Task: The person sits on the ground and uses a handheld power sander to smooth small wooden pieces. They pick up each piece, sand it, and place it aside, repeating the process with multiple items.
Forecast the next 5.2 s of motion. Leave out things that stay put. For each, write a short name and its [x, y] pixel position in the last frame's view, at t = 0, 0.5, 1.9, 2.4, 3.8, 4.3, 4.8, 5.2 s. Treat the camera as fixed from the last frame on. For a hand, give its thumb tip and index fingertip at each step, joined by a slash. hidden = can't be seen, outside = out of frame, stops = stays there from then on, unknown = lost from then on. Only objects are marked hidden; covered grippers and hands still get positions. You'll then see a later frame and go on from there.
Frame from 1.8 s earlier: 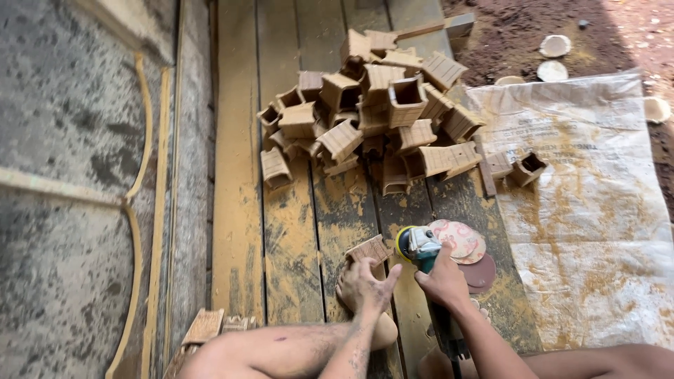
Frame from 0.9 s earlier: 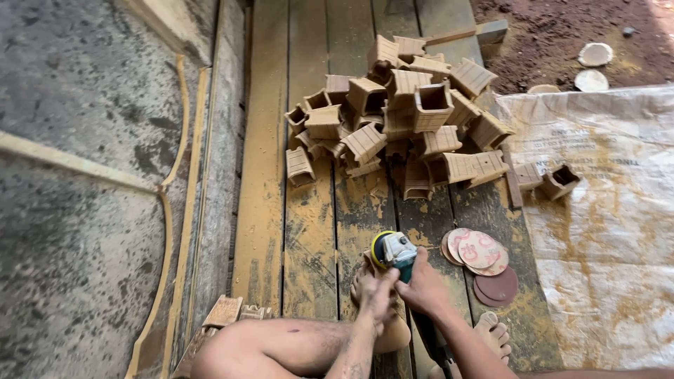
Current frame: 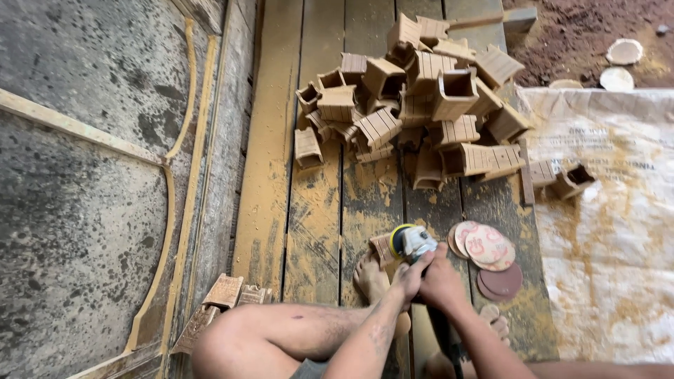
handheld power sander: [423, 254] [427, 258] [402, 249] [463, 240] [428, 247] [435, 259] [434, 258] [417, 257]
small grooved wooden box: [384, 248] [384, 248] hidden [401, 240] [388, 247] stops
left hand: [431, 252]/[427, 258] [447, 254]/[427, 270] [410, 246]/[395, 243] [396, 261]/[391, 227] [439, 243]/[437, 250] [445, 257]/[443, 265] [442, 255]/[440, 263] [429, 251]/[427, 257]
right hand: [407, 267]/[435, 252] [424, 263]/[444, 252] [387, 265]/[417, 234] [444, 251]/[482, 233] [414, 262]/[448, 237] [418, 275]/[448, 252] [417, 270]/[451, 248] [401, 270]/[432, 245]

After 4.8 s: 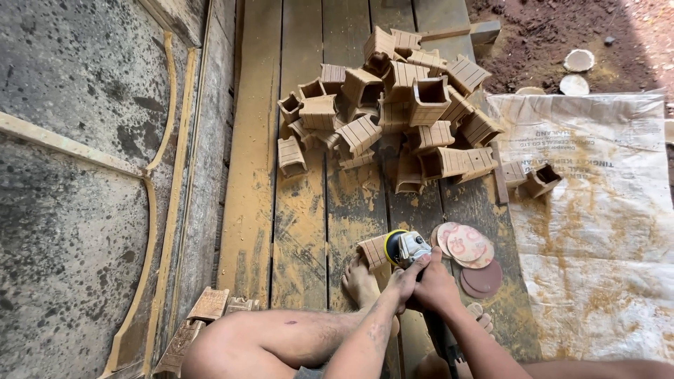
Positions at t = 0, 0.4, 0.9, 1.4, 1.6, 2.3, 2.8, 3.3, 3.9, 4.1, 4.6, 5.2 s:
handheld power sander: [419, 259] [404, 258] [384, 250] [447, 251] [445, 247] [393, 254] [398, 247] [401, 261] [395, 274] [411, 264] [449, 250] [440, 254]
small grooved wooden box: [375, 252] [375, 252] [383, 248] [390, 244] [392, 257] [375, 251] [375, 251] [375, 251] [375, 251] [375, 251] [388, 244] [239, 283]
left hand: [427, 255]/[425, 263] [414, 251]/[413, 258] [391, 245]/[387, 246] [388, 269]/[380, 231] [386, 269]/[381, 241] [392, 258]/[391, 267] [407, 241]/[407, 254] [414, 257]/[416, 269] [408, 270]/[410, 272] [399, 262]/[401, 264] [389, 253]/[369, 231] [237, 259]/[247, 245]
right hand: [404, 271]/[436, 248] [388, 272]/[417, 246] [374, 269]/[397, 235] [433, 262]/[467, 244] [433, 259]/[466, 236] [387, 270]/[404, 237] [393, 260]/[416, 226] [393, 277]/[417, 243] [384, 288]/[412, 252] [398, 278]/[425, 249] [434, 261]/[467, 241] [421, 264]/[457, 242]

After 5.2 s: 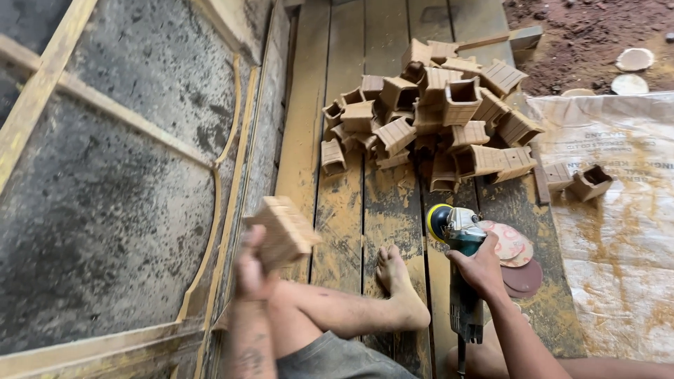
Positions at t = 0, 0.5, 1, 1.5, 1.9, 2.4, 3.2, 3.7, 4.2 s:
handheld power sander: [467, 244] [465, 249] [465, 255] [461, 252] [461, 254] [461, 247] [470, 242] [453, 242] [422, 248]
small grooved wooden box: [282, 232] [233, 304] [240, 312] [260, 312] hidden hidden hidden hidden hidden
small grooved wooden box: [333, 157] [333, 157] [333, 157] [333, 157] [333, 157] [331, 153] [418, 238] [417, 245] [400, 237]
left hand: [281, 226]/[289, 219] [247, 297]/[213, 283] [256, 326]/[229, 295] [277, 336]/[255, 297] [298, 199]/[303, 174] [350, 159]/[313, 158] [416, 262]/[412, 231] [407, 265]/[411, 234] [430, 239]/[424, 247]
right hand: [447, 252]/[484, 234] [448, 255]/[481, 243] [449, 263]/[484, 247] [446, 257]/[479, 238] [445, 262]/[476, 242] [445, 251]/[482, 237] [454, 251]/[492, 233] [442, 254]/[471, 230] [412, 262]/[441, 234]

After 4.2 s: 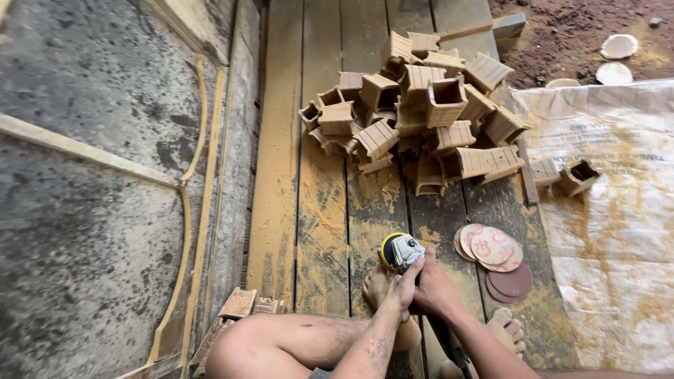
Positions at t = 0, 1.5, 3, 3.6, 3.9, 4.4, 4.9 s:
handheld power sander: [412, 263] [415, 280] [466, 259] [431, 259] [405, 262] [405, 269] [414, 279]
small grooved wooden box: [385, 260] [385, 260] [407, 253] [388, 253] [389, 254] stops
left hand: [421, 256]/[414, 259] [426, 277]/[420, 266] [405, 276]/[396, 239] [396, 251]/[386, 261] [413, 257]/[409, 260] [417, 250]/[406, 266] [426, 267]/[414, 281]
right hand: [402, 279]/[431, 246] [405, 294]/[428, 268] [452, 272]/[488, 246] [425, 276]/[447, 242] [386, 279]/[404, 257] [400, 286]/[422, 254] [410, 294]/[432, 265]

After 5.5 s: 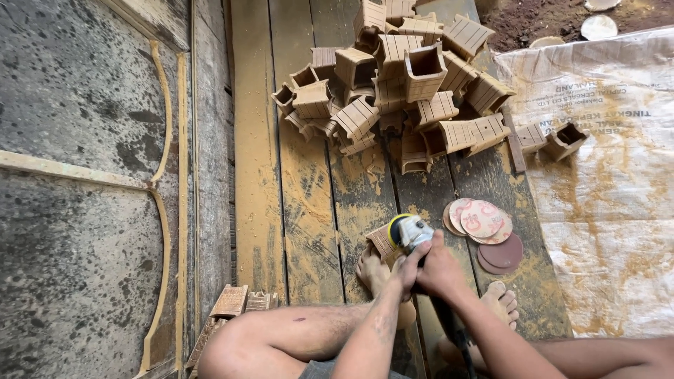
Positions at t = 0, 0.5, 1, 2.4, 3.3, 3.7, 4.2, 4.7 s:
handheld power sander: [419, 245] [418, 237] [408, 239] [449, 241] [398, 244] [415, 244] [419, 252] [425, 241]
left hand: [434, 234]/[421, 251] [438, 230]/[420, 246] [424, 231]/[414, 250] [389, 236]/[384, 231] [404, 236]/[396, 236] [423, 237]/[426, 245] [427, 248]/[431, 252] [443, 229]/[429, 252]
right hand: [414, 263]/[438, 233] [410, 253]/[434, 226] [397, 260]/[422, 227] [436, 256]/[465, 225] [387, 262]/[415, 223] [402, 259]/[431, 232] [406, 269]/[428, 250] [417, 252]/[441, 231]

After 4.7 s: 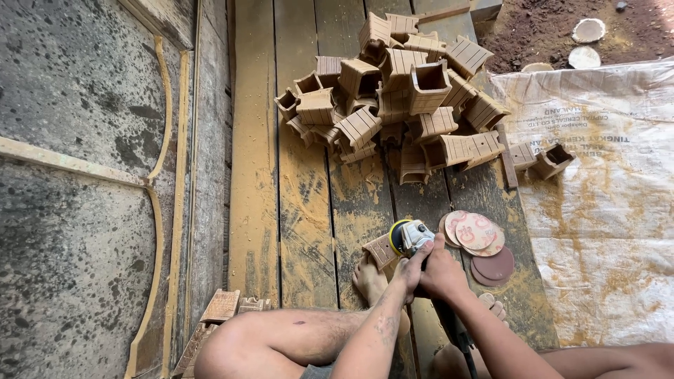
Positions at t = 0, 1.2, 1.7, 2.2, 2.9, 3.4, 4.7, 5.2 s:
handheld power sander: [422, 247] [442, 246] [439, 242] [387, 255] [399, 252] [408, 264] [408, 247] [445, 252]
small grooved wooden box: [381, 251] [398, 244] [398, 243] [380, 232] [380, 232] [380, 232] [380, 232] [408, 232]
left hand: [442, 236]/[426, 259] [406, 255]/[383, 240] [381, 241]/[382, 233] [397, 249]/[403, 259] [421, 242]/[408, 264] [417, 261]/[417, 263] [428, 240]/[409, 259] [407, 252]/[395, 252]
right hand: [415, 258]/[438, 238] [432, 259]/[458, 232] [426, 257]/[457, 228] [372, 271]/[395, 238] [391, 262]/[412, 240] [396, 280]/[413, 261] [400, 256]/[420, 236] [432, 268]/[460, 241]

